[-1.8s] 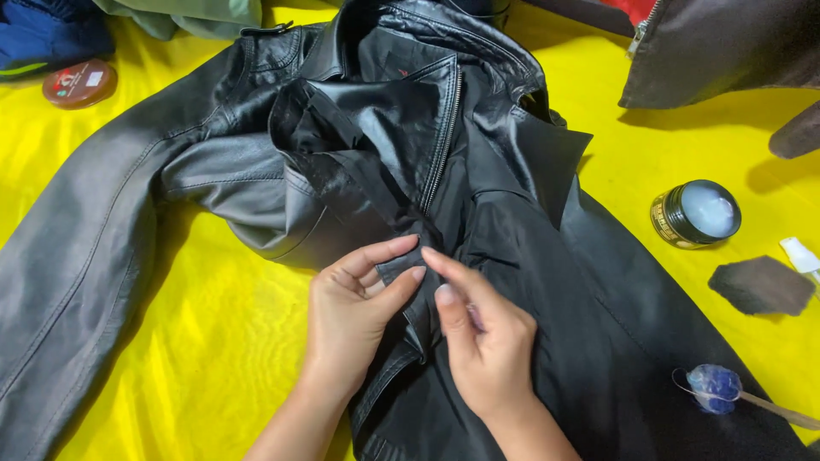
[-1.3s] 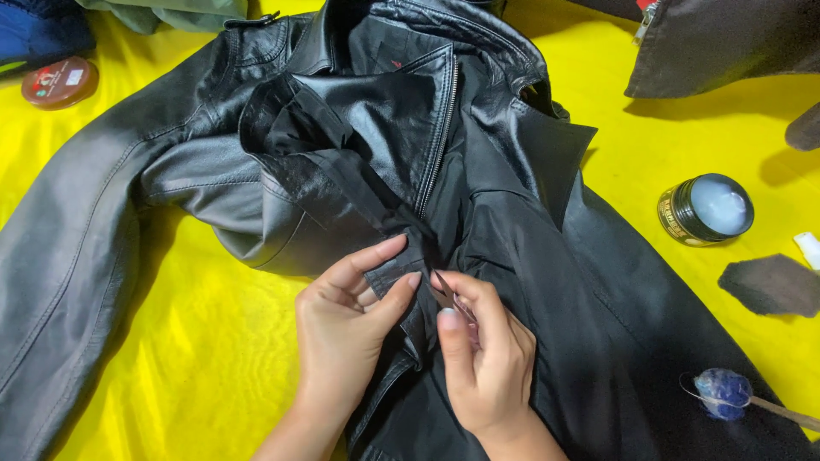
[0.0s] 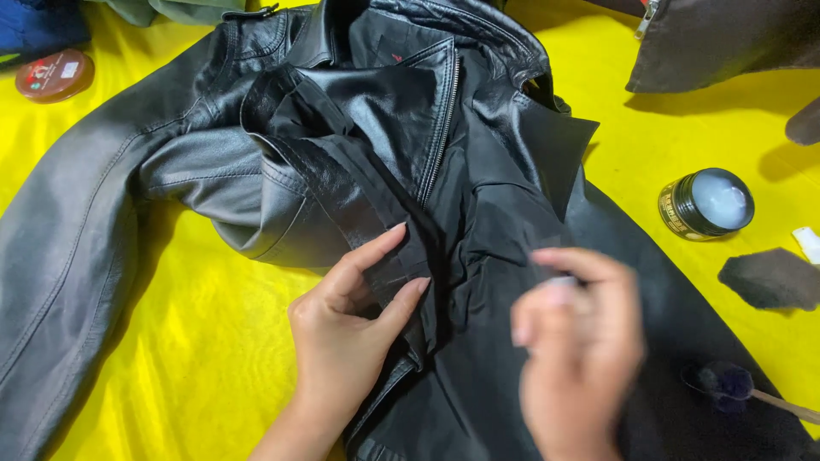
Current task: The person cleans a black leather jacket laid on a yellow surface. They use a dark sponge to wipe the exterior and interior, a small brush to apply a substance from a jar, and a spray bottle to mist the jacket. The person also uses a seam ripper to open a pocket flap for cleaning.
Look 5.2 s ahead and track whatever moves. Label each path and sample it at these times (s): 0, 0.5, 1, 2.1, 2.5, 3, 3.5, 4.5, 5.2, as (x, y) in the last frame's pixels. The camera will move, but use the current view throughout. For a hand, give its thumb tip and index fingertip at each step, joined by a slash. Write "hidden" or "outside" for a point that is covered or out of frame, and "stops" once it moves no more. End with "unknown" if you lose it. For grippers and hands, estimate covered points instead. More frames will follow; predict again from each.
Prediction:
black leather jacket: (425, 230) (418, 231) (420, 234) (420, 236) (414, 238) (422, 231) (443, 236) (414, 239) (420, 242)
dark sponge pad: (771, 280) (771, 280) (771, 280) (429, 398) (425, 432) (433, 383) (445, 344) (354, 404) (504, 376)
left hand: (421, 283)/(398, 234) (412, 281)/(389, 230) (407, 282)/(387, 235) (358, 388)/(318, 312) (282, 383)/(280, 379) (258, 342)/(261, 318) (330, 359)/(397, 285) (135, 400)/(348, 321) (336, 347)/(355, 315)

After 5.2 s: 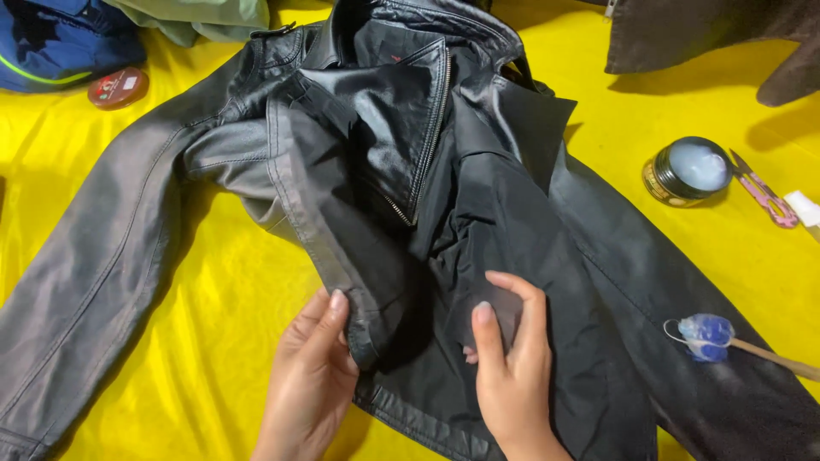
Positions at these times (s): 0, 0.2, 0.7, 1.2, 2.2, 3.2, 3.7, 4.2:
dark sponge pad: (493, 320) (487, 321) (475, 313) (467, 315) (764, 168) (561, 277) (338, 330) (373, 291)
left hand: (345, 297)/(362, 273) (322, 289)/(353, 276) (328, 293)/(363, 272) (346, 304)/(355, 286) (375, 330)/(386, 294) (357, 308)/(322, 300) (373, 329)/(323, 272) (405, 341)/(349, 279)
right hand: (483, 305)/(487, 279) (479, 306)/(490, 272) (445, 327)/(483, 274) (446, 328)/(472, 290) (746, 173)/(753, 159) (544, 261)/(546, 210) (345, 329)/(323, 300) (367, 303)/(356, 272)

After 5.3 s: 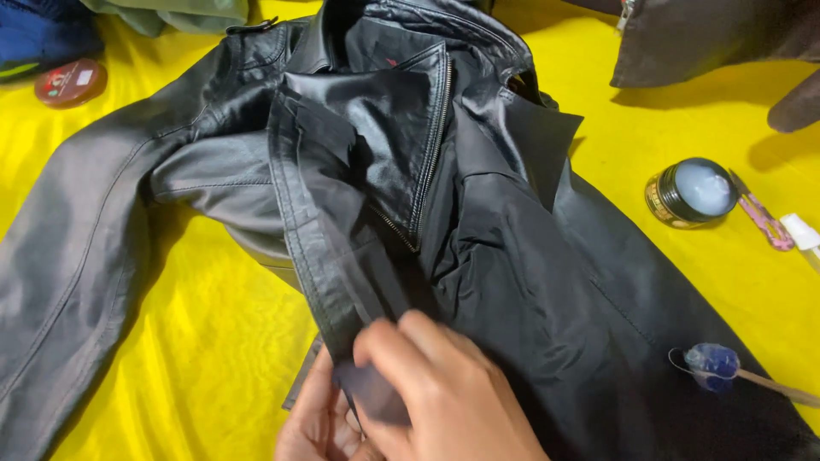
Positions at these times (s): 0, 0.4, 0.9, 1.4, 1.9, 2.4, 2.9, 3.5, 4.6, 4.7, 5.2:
dark sponge pad: (372, 391) (368, 411) (356, 430) (433, 319) (353, 282) (353, 325) (351, 358) (354, 394) (354, 302) (353, 283) (319, 356)
left hand: (404, 418)/(347, 315) (388, 422)/(342, 321) (348, 411)/(342, 332) (312, 363)/(314, 285) (357, 378)/(321, 285) (378, 415)/(341, 311) (361, 419)/(340, 315) (358, 426)/(339, 324) (346, 356)/(322, 264) (344, 355)/(322, 264) (338, 370)/(318, 276)
right hand: (365, 407)/(364, 367) (353, 411)/(351, 383) (346, 435)/(351, 404) (404, 355)/(417, 265) (342, 296)/(320, 253) (374, 337)/(334, 305) (365, 359)/(332, 336) (357, 394)/(334, 371) (348, 317)/(326, 283) (349, 301)/(326, 269) (328, 354)/(298, 327)

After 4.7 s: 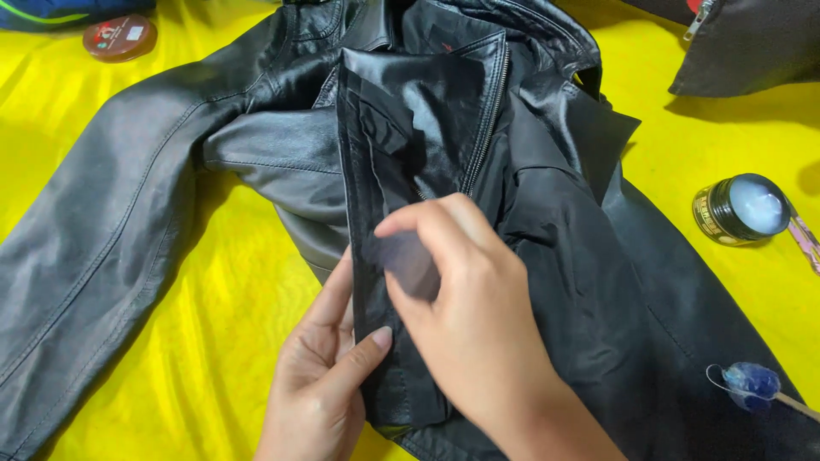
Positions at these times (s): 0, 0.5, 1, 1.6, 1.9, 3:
dark sponge pad: (405, 261) (367, 332) (382, 267) (377, 336) (377, 330) (394, 272)
left hand: (390, 334)/(366, 240) (384, 348)/(360, 253) (389, 358)/(362, 263) (388, 370)/(360, 266) (392, 365)/(355, 263) (391, 356)/(386, 264)
right hand: (398, 280)/(381, 244) (373, 331)/(349, 300) (381, 297)/(362, 270) (374, 353)/(356, 321) (376, 333)/(362, 305) (389, 298)/(373, 278)

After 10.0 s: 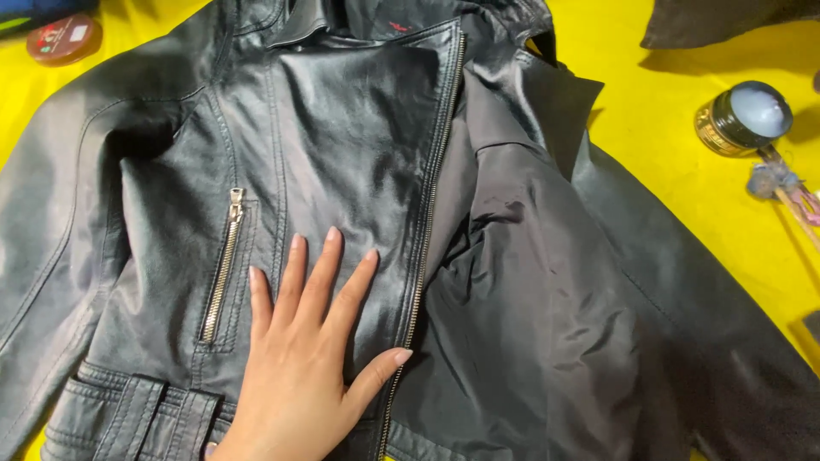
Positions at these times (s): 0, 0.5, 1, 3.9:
left hand: (407, 352)/(371, 253) (403, 346)/(373, 251) (367, 316)/(322, 230) (141, 116)/(135, 87)

